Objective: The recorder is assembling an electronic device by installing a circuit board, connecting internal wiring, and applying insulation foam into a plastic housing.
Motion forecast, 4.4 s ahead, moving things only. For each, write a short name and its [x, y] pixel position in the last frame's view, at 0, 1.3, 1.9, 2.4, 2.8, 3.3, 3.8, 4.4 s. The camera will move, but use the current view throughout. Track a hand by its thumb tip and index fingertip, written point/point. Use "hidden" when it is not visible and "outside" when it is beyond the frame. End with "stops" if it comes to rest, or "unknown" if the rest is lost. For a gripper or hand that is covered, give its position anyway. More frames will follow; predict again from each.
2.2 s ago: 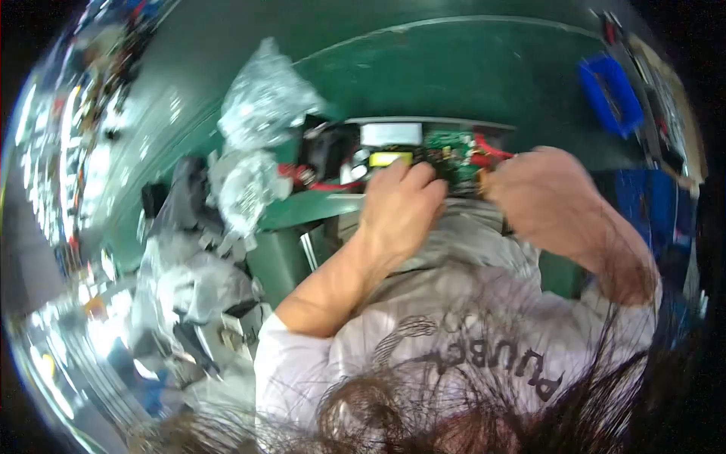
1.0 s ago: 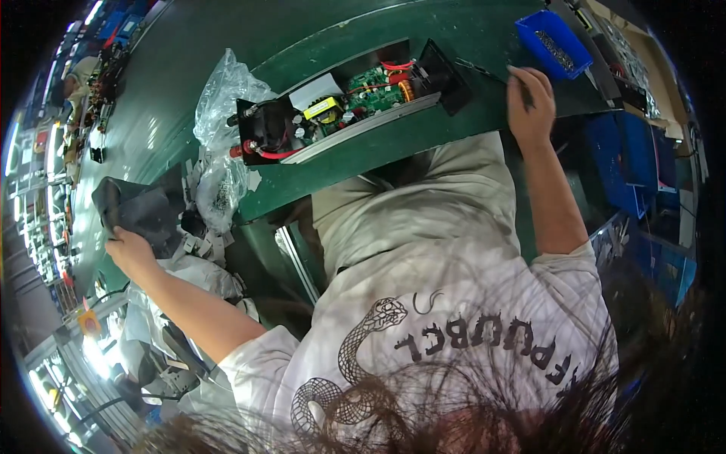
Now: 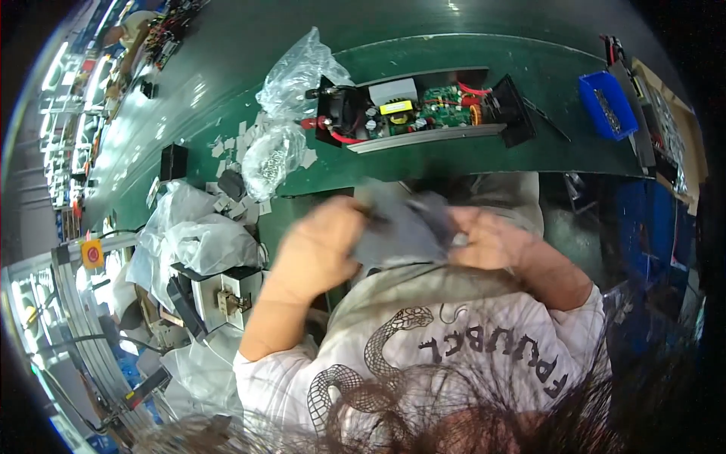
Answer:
open inverter housing with circuit board: [420, 111] [420, 111] [420, 111] [420, 111] [421, 113] [417, 109] [413, 109] outside
grey cloth: [403, 227] [192, 171] stops
left hand: [342, 239]/[349, 216] [271, 167]/[267, 167] [400, 212]/[402, 205] [386, 195]/[387, 185] [384, 191]/[384, 182] [384, 192]/[384, 185] [387, 191]/[384, 185] [383, 172]/[380, 174]
right hand: [443, 260]/[428, 233] [579, 129]/[579, 126] [418, 220]/[411, 209] [411, 190]/[412, 184] [411, 158]/[416, 156] [410, 154]/[415, 149] [411, 142]/[413, 133] [447, 17]/[446, 5]

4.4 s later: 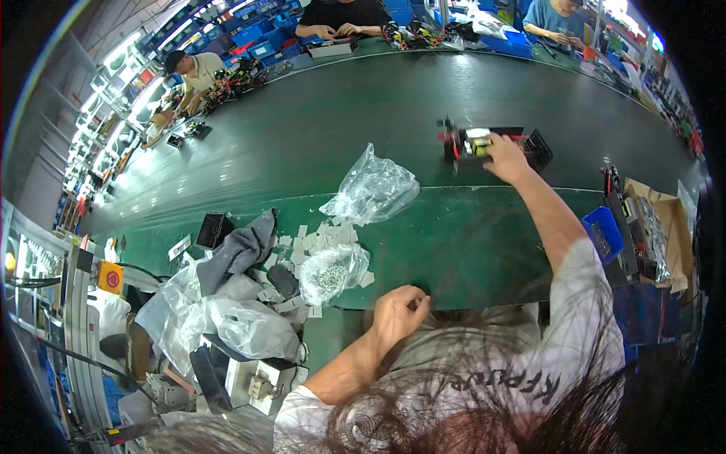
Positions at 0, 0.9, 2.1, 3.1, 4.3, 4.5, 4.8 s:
open inverter housing with circuit board: [495, 146] [506, 90] hidden hidden hidden hidden hidden
open inverter housing with circuit board: [622, 221] [616, 207] [479, 290] [481, 294] [492, 289] stops
left hand: [426, 299]/[422, 299] [403, 291]/[401, 296] [435, 333]/[425, 268] [447, 326]/[446, 263] [457, 322]/[461, 261] stops
right hand: [488, 164]/[489, 153] [612, 233]/[620, 236] [496, 316]/[501, 316] [502, 319]/[514, 312] [528, 308]/[538, 312] [525, 309]/[536, 311] [522, 312]/[537, 310]

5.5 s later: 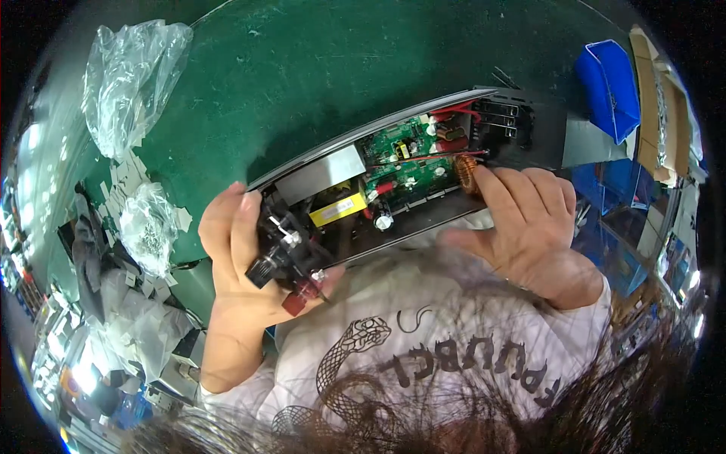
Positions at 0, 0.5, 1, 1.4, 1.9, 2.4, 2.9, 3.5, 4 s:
left hand: [330, 264]/[255, 193] [338, 270]/[257, 195] [332, 265]/[251, 190] [330, 266]/[266, 188] [332, 266]/[266, 185] [327, 265]/[262, 186] [324, 263]/[262, 188] [324, 258]/[269, 188] [328, 259]/[270, 187]
right hand: [465, 211]/[482, 176] [473, 215]/[464, 188] [475, 215]/[464, 188] [474, 214]/[461, 182] [475, 212]/[465, 185] [473, 205]/[466, 185] [474, 205]/[467, 183] [468, 215]/[461, 181] [472, 213]/[460, 185]

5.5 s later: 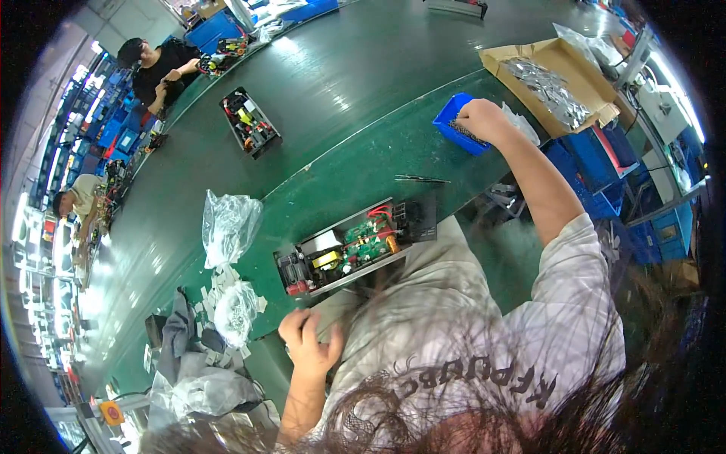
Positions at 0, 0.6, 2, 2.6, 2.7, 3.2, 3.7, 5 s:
left hand: [332, 326]/[315, 312] [366, 322]/[366, 316] [367, 297]/[371, 284] [365, 294]/[374, 276] [364, 294]/[374, 276] [367, 289]/[374, 275] [363, 293]/[371, 274] [372, 291]/[367, 301]
right hand: [461, 124]/[465, 124] [464, 111]/[468, 108] [407, 285]/[401, 282] [403, 277]/[392, 268] [403, 277]/[392, 268] [400, 274]/[394, 268] [399, 272]/[404, 272] [406, 277]/[405, 265]

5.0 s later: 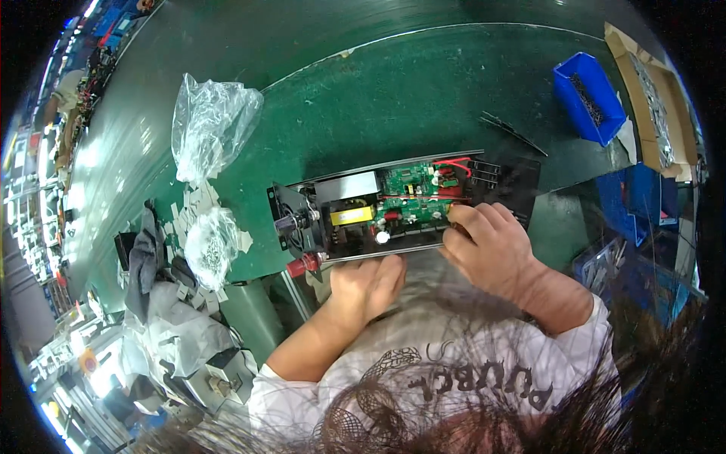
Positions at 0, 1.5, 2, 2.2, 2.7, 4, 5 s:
open inverter housing with circuit board: [388, 208] [389, 179] [384, 174] [384, 174] [384, 174] [384, 174] [376, 183]
open inverter housing with circuit board: hidden outside outside outside hidden [620, 85] [620, 85]
left hand: [399, 253]/[390, 267] [403, 228]/[404, 219] [320, 303]/[316, 307] [282, 297]/[275, 305] [220, 253]/[218, 252] [380, 292]/[365, 263] [350, 266]/[348, 254]
right hand: [450, 252]/[455, 240] [433, 216]/[439, 213] outside outside outside [439, 294]/[436, 293] [392, 225]/[383, 219]

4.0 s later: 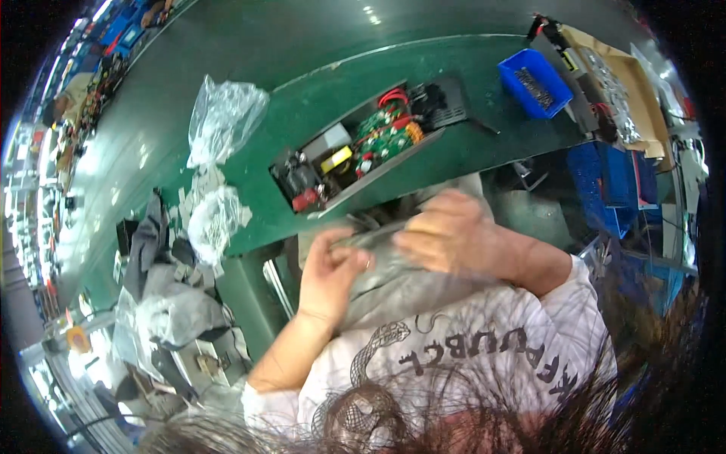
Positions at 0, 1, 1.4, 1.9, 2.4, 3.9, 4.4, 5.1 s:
open inverter housing with circuit board: [361, 148] [352, 156] [351, 157] [342, 161] [333, 162] outside stops
grey cloth: [145, 241] [145, 241] [145, 241] [145, 241] [145, 241] [158, 227] [152, 171] [359, 97]
left hand: [362, 255]/[348, 232] [335, 241]/[334, 232] [333, 242]/[333, 234] [311, 234]/[327, 230] [296, 238]/[326, 231] [147, 255]/[145, 254] [169, 215]/[156, 195] [321, 168]/[310, 154]
right hand: [412, 245]/[408, 240] [371, 203]/[363, 197] [373, 203]/[364, 197] [368, 198]/[373, 192] [366, 191]/[365, 176] [324, 19]/outside [252, 174]/[237, 136] [333, 142]/[335, 106]

